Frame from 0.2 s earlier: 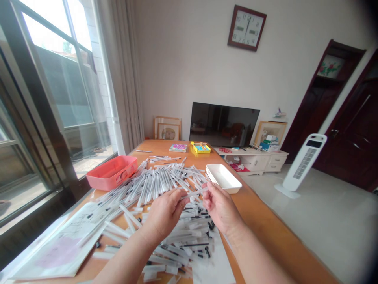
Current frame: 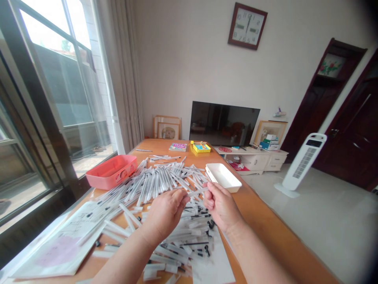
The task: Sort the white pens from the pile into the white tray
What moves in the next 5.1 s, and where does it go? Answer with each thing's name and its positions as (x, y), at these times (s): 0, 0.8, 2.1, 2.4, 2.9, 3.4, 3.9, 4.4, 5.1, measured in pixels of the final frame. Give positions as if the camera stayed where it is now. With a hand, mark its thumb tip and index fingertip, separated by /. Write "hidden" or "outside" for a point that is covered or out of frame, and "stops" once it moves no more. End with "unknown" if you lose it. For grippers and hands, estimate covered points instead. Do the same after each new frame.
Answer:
translucent white pen: (197, 192) (196, 194) (204, 196) (200, 189) hidden hidden hidden hidden hidden
translucent white pen: hidden hidden hidden hidden hidden (180, 185) (172, 198) (171, 204) (183, 194)
left hand: (188, 198)/(187, 202) (186, 195)/(184, 211) (166, 207)/(174, 206) (160, 202)/(169, 201) (155, 196)/(162, 195) (156, 193)/(161, 190) (163, 183)/(169, 183) (154, 178)/(155, 182) (174, 190)/(177, 189)
right hand: (210, 182)/(206, 187) (211, 182)/(207, 186) (202, 195)/(202, 199) (198, 190)/(197, 193) (189, 185)/(189, 186) (185, 183)/(185, 185) (177, 197)/(174, 199) (177, 205)/(180, 215) (193, 192)/(192, 199)

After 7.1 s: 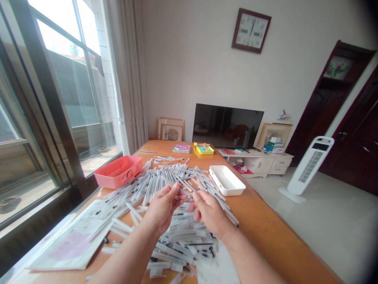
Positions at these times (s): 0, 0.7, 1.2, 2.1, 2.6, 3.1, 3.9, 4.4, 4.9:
translucent white pen: (187, 200) (187, 193) (186, 195) (186, 197) (190, 202) (195, 194) hidden hidden hidden
translucent white pen: hidden hidden hidden hidden hidden hidden hidden (185, 183) (176, 195)
left hand: (180, 185)/(182, 188) (181, 186)/(181, 189) (180, 186)/(181, 189) (176, 184)/(174, 191) (163, 179)/(164, 184) (175, 200)/(178, 193) (174, 203)/(180, 202) (173, 198)/(177, 196) (159, 180)/(165, 177)
right hand: (195, 193)/(192, 206) (193, 196)/(193, 204) (191, 198)/(193, 205) (196, 203)/(195, 198) (199, 201)/(199, 204) (203, 196)/(202, 196) (193, 189)/(195, 191) (187, 189)/(190, 189) (188, 208)/(191, 210)

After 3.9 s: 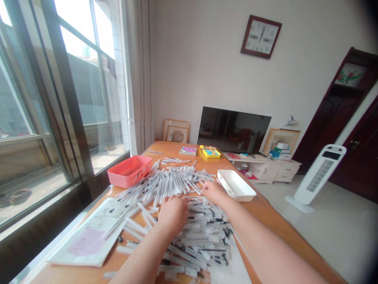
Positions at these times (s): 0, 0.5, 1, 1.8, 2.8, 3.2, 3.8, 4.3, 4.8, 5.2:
translucent white pen: hidden (195, 186) (190, 197) (201, 198) (197, 200) (200, 205) (202, 197) stops
left hand: (187, 205)/(191, 205) (185, 201)/(189, 199) (173, 181)/(178, 178) (179, 183)/(178, 184) (193, 187)/(194, 192) (177, 179)/(174, 187) (194, 194)/(190, 200) (199, 203)/(195, 205) stops
right hand: (204, 192)/(205, 194) (198, 192)/(200, 192) (202, 211)/(205, 214) (209, 200)/(209, 207) (203, 207)/(205, 221) (206, 208)/(207, 214) (212, 200)/(211, 207) (215, 198)/(218, 211) (214, 199)/(216, 210) (213, 200)/(214, 209)

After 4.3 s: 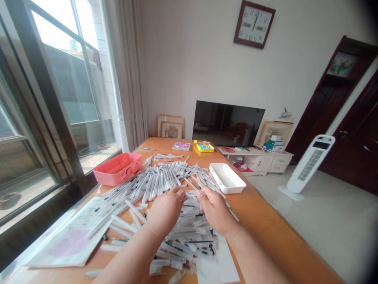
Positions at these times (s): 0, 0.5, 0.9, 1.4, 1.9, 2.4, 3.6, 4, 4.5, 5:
translucent white pen: (191, 192) (190, 193) (190, 193) (191, 193) (191, 196) (191, 194) (192, 197) (189, 198) (187, 194) (183, 193)
left hand: (186, 198)/(183, 200) (187, 198)/(183, 201) (186, 198)/(183, 201) (185, 199)/(182, 202) (187, 203)/(183, 207) (185, 199)/(184, 203) (183, 200)/(181, 209) (184, 202)/(187, 198) (180, 185)/(180, 184) (175, 183)/(176, 182)
right hand: (199, 192)/(203, 205) (199, 193)/(201, 203) (198, 194)/(200, 203) (198, 193)/(198, 205) (197, 198)/(196, 200) (200, 191)/(199, 199) (202, 198)/(199, 195) (195, 199)/(192, 200) (193, 196)/(192, 198) (193, 200)/(189, 197)

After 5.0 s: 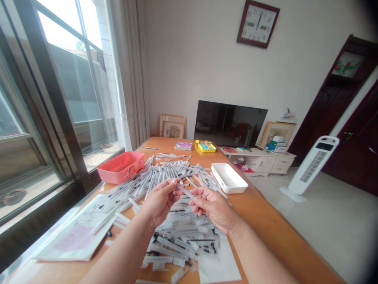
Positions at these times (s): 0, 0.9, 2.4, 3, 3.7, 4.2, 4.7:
translucent white pen: (186, 192) (195, 207) hidden hidden hidden hidden hidden
translucent white pen: hidden hidden (215, 186) (218, 187) (216, 178) hidden hidden
left hand: (178, 182)/(179, 181) (158, 172)/(158, 167) (183, 207)/(185, 209) (189, 207)/(188, 208) (185, 205)/(184, 208) (184, 204)/(184, 206) (183, 203)/(183, 204)
right hand: (196, 198)/(192, 195) (205, 210)/(204, 211) (218, 195)/(216, 191) (222, 190)/(219, 190) (219, 174)/(216, 174) (202, 173)/(200, 174) (190, 172)/(188, 171)

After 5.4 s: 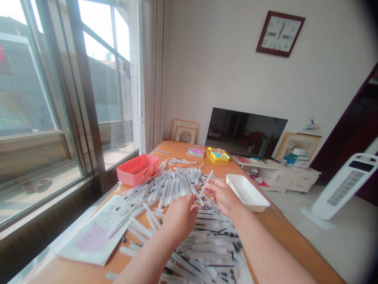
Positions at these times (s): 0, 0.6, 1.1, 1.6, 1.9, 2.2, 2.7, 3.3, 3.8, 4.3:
translucent white pen: (206, 185) (228, 182) hidden hidden hidden hidden hidden hidden hidden hidden
translucent white pen: hidden hidden hidden (206, 190) (190, 201) (188, 206) hidden hidden hidden hidden
translucent white pen: hidden hidden hidden hidden hidden hidden hidden hidden (200, 196) (206, 210)
left hand: (197, 208)/(199, 202) (190, 214)/(196, 212) (190, 215)/(196, 217) (185, 208)/(191, 208) (172, 194)/(176, 190) (170, 192)/(173, 189) (177, 203)/(182, 203) (182, 209)/(188, 209) (191, 198)/(191, 197) (204, 197)/(205, 199)
right hand: (206, 184)/(205, 185) (227, 183)/(225, 183) (210, 182)/(210, 181) (204, 188)/(203, 192) (200, 207)/(199, 208) (195, 212)/(193, 213) (196, 195)/(196, 196) (195, 194)/(196, 193) (205, 204)/(204, 207) (212, 213)/(205, 220)

